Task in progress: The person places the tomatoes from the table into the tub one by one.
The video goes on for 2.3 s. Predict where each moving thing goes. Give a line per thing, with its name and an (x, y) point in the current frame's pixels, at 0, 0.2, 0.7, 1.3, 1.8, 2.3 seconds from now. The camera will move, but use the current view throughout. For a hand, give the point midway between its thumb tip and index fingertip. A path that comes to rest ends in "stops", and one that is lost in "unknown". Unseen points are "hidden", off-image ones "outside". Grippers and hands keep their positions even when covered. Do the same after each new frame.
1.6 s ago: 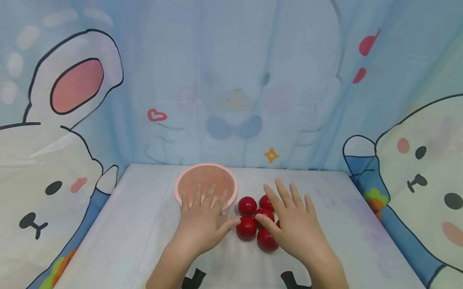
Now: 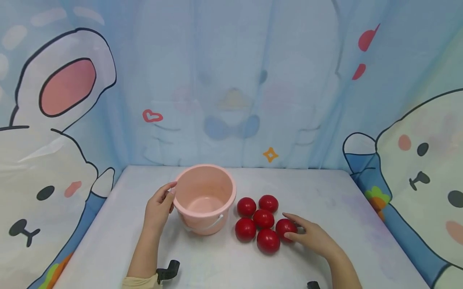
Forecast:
red tomato: (286, 230) (286, 230) (286, 229) (289, 210) (260, 179) (216, 168)
right hand: (294, 222) (293, 223) (294, 224) (298, 204) (271, 174) (230, 162)

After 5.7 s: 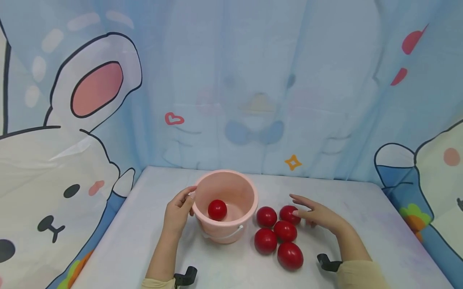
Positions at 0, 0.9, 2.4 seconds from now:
red tomato: (289, 214) (290, 214) (262, 168)
right hand: (302, 202) (300, 209) (277, 166)

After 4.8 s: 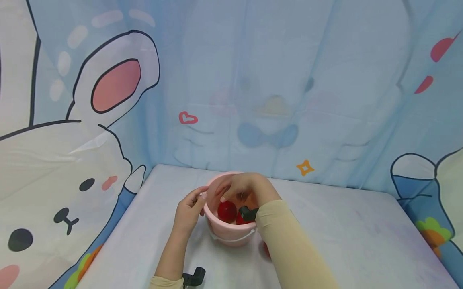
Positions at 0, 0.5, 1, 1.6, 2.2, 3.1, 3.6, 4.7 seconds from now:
red tomato: hidden hidden (295, 238) (295, 238) (296, 237) (301, 229) (294, 193) (226, 191)
right hand: (232, 196) (244, 180) (296, 191) (307, 226) (305, 231) (310, 223) (305, 190) (236, 188)

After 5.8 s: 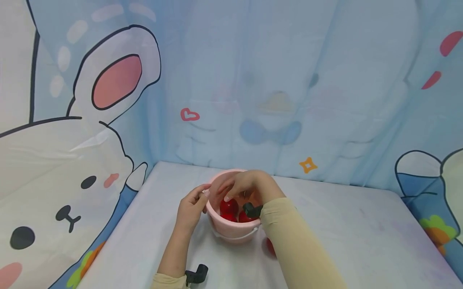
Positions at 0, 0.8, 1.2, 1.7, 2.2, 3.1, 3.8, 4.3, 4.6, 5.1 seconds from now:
red tomato: (279, 220) (279, 220) (279, 220) (279, 220) (279, 220) (280, 219) (286, 212) (294, 193) (291, 180) (264, 171)
right hand: (234, 195) (256, 179) (294, 191) (299, 208) (294, 213) (294, 216) (299, 208) (308, 189) (305, 177) (278, 168)

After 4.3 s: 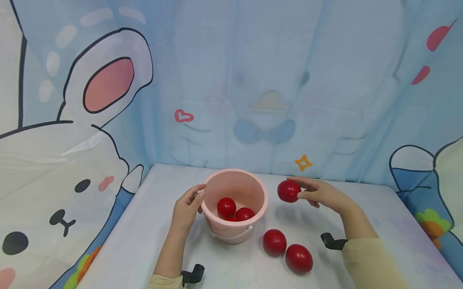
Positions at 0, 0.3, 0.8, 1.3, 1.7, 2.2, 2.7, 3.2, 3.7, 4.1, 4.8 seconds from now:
red tomato: (289, 190) (285, 178) (257, 170) (222, 184) (218, 196) (217, 208) stops
right hand: (303, 186) (299, 175) (272, 166) (235, 180) (229, 192) (229, 193) (231, 185) (267, 180) (300, 213) (304, 237) (306, 248)

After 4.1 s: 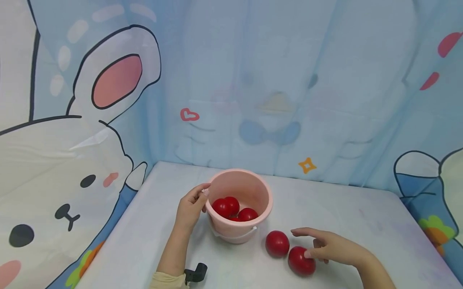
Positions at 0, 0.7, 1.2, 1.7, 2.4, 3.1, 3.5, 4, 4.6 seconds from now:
red tomato: (302, 261) (302, 260) (302, 261) (306, 247) (291, 193) (237, 178) (225, 190) (230, 193) (244, 197)
right hand: (308, 240) (309, 251) (308, 252) (312, 237) (300, 187) (246, 173) (233, 187) (233, 188) (241, 179)

